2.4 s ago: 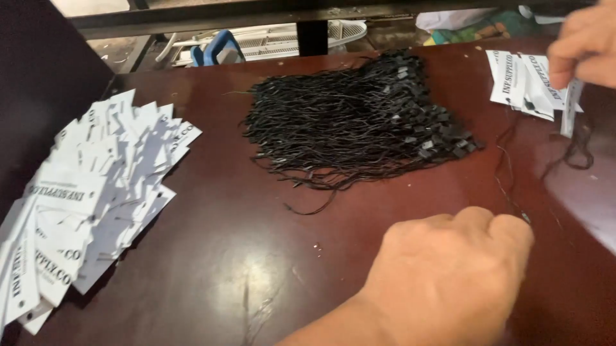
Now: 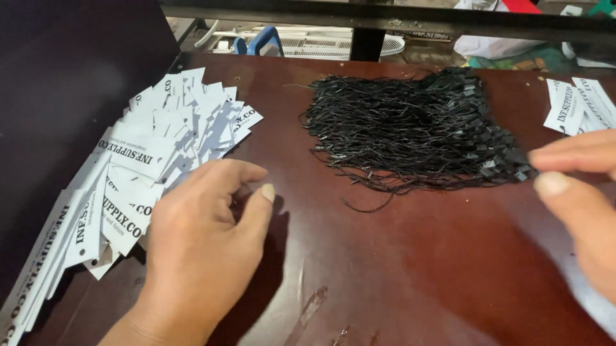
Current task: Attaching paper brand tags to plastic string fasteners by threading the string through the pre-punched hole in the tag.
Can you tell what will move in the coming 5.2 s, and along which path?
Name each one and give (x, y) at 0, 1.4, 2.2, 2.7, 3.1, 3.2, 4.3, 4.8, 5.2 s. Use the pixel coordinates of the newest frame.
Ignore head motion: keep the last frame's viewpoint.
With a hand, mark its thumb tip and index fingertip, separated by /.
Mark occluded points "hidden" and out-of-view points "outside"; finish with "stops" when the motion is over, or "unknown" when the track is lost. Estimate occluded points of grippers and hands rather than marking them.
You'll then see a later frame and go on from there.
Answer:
black string fastener: hidden hidden hidden hidden hidden hidden (483, 186) (454, 209) (366, 215)
left hand: (263, 190)/(263, 183) (298, 185)/(300, 179) (302, 185)/(303, 183) (405, 212)/(385, 225) (455, 219)/(460, 181) (488, 221)/(502, 144) (432, 165)/(442, 167) (392, 188)/(400, 183) (367, 207)/(366, 160)
right hand: (551, 177)/(540, 166) (523, 190)/(520, 186) (511, 191)/(514, 200) (519, 202)/(521, 217) (509, 212)/(517, 211) (504, 208)/(490, 206) outside/(609, 158) (542, 189)/(527, 167) (371, 231)/(358, 214)

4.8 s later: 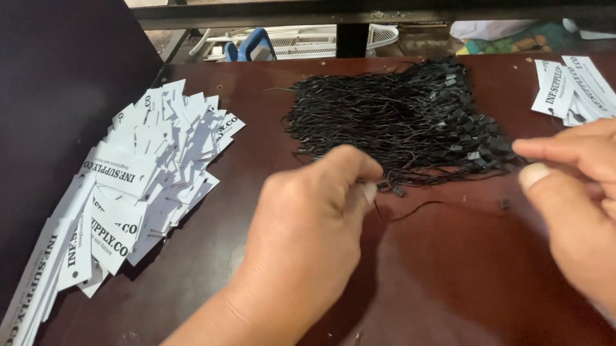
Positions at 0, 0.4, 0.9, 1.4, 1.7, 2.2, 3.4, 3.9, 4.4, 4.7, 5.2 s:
white paper brand tag: (116, 173) (116, 173) (113, 170) (111, 167) (127, 145) (139, 136) (270, 249) (335, 269) (339, 272) (383, 279) (413, 280)
black string fastener: (428, 204) (348, 215) (466, 216) (470, 215) (471, 215) (474, 215) (475, 216) (360, 197) (356, 202) (366, 205) (367, 221)
left hand: (366, 187)/(375, 181) (339, 209)/(341, 160) (159, 182)/(166, 140) (98, 169)/(106, 163) (107, 135)/(102, 154) (103, 129)/(119, 127) (258, 224)/(280, 216) (340, 227)/(356, 211) (342, 213)/(344, 214) (347, 209)/(350, 220) (345, 215)/(342, 235)
right hand: (522, 176)/(506, 154) (352, 231)/(339, 214) (346, 223)/(348, 231) (346, 222)/(348, 232) (346, 223)/(350, 233) (347, 222)/(351, 231) (349, 220)/(351, 226) (357, 206)/(356, 209) (358, 210)/(353, 217) (359, 211)/(354, 225) (393, 231)/(368, 236)

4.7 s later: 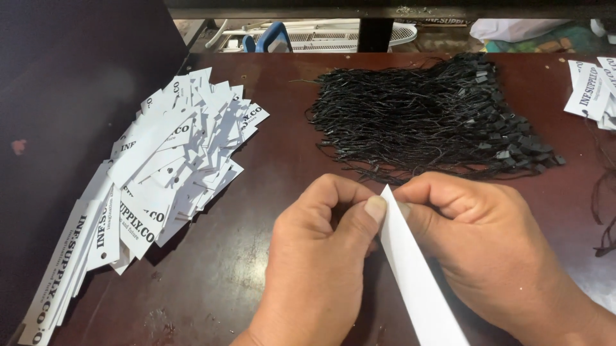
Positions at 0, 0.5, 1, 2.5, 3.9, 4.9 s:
white paper brand tag: (420, 274) (447, 277) (568, 139) outside (608, 98) (608, 98)
black string fastener: (392, 202) (392, 218) (565, 196) outside outside hidden
left hand: (376, 204)/(378, 215) (374, 210)/(369, 230) (477, 277)/(462, 282) outside (473, 209)/(463, 226) (245, 182)/(242, 197)
right hand: (387, 207)/(380, 220) (419, 228)/(392, 232) (578, 150)/(569, 130) outside unknown

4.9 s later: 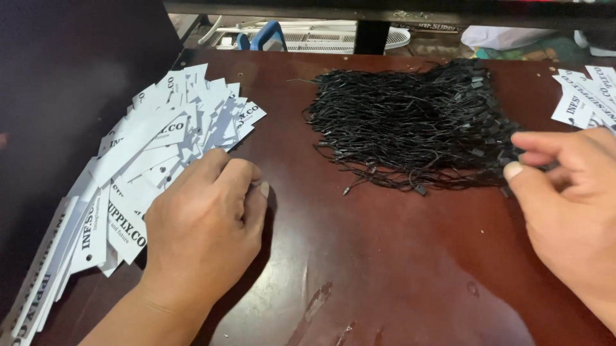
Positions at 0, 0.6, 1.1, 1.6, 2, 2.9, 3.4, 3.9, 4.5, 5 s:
black string fastener: hidden hidden (409, 186) (405, 185) (432, 196) (473, 206) (537, 164) (508, 142) (382, 204) (331, 186)
left hand: (251, 182)/(247, 198) (371, 181)/(367, 179) (362, 182)/(361, 183) (363, 183)/(360, 184) (361, 182)/(361, 185) (473, 208)/(474, 193) (477, 159)/(480, 165) (407, 121)/(413, 134) (357, 202)/(361, 207) (324, 164)/(323, 119)
right hand: (518, 167)/(518, 140) (527, 192)/(519, 181) (490, 203)/(472, 187) (425, 229)/(415, 187) (448, 213)/(440, 216) (484, 210)/(511, 222) (592, 163)/(610, 153) outside (410, 206)/(392, 189) (316, 195)/(314, 200)

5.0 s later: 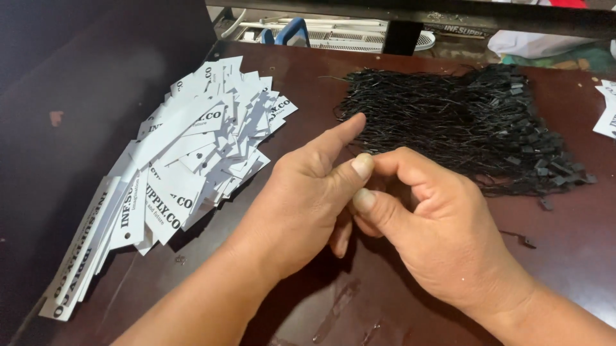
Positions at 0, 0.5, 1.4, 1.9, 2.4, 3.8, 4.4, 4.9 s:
white paper brand tag: (170, 132) (218, 135) (321, 142) (384, 232) (364, 226) (383, 234) (408, 255) (424, 247)
black string fastener: (371, 183) (498, 227) (522, 232) (409, 173) (402, 181) (399, 180) (407, 182) (403, 185)
left hand: (368, 160)/(364, 115) (261, 119)/(247, 92) (306, 156)/(313, 163) (383, 183)/(392, 178) (406, 201)/(378, 176) (395, 193)/(414, 180) (397, 183)/(407, 190) (392, 178)/(383, 187)
right hand: (357, 190)/(354, 195) (360, 197)/(365, 210) (386, 177)/(391, 192) (422, 175)/(418, 186) (413, 184)/(409, 195) (415, 184)/(413, 197) (407, 184)/(405, 201) (409, 202)/(385, 200)

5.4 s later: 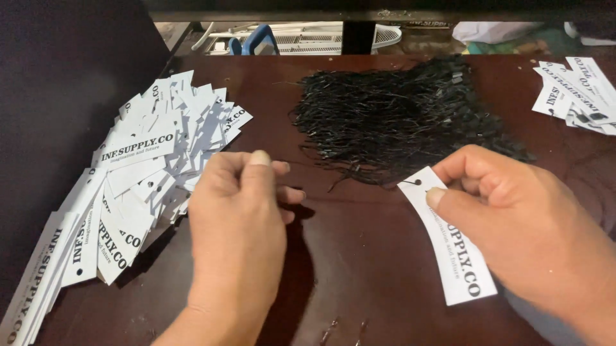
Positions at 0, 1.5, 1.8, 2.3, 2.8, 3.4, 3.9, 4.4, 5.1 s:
white paper brand tag: (450, 238) (534, 285) (577, 205) (577, 165) (577, 155) (588, 143) (598, 135) stops
black string fastener: (366, 181) (525, 178) (595, 133) (588, 104) (612, 91) outside (583, 85) stops
left hand: (257, 156)/(270, 168) (504, 233)/(496, 225) (589, 323)/(569, 311) (593, 292)/(585, 273) (575, 288)/(566, 272) (567, 276)/(574, 269) (452, 213)/(456, 198) (231, 191)/(205, 179) (403, 226)/(382, 231)
right hand: (437, 195)/(426, 204) (557, 106)/(531, 122) (614, 48)/(590, 72) (589, 53)/(571, 58) outside/(608, 46) (615, 47)/(600, 49) outside (517, 182)/(505, 167) (520, 198)/(497, 187)

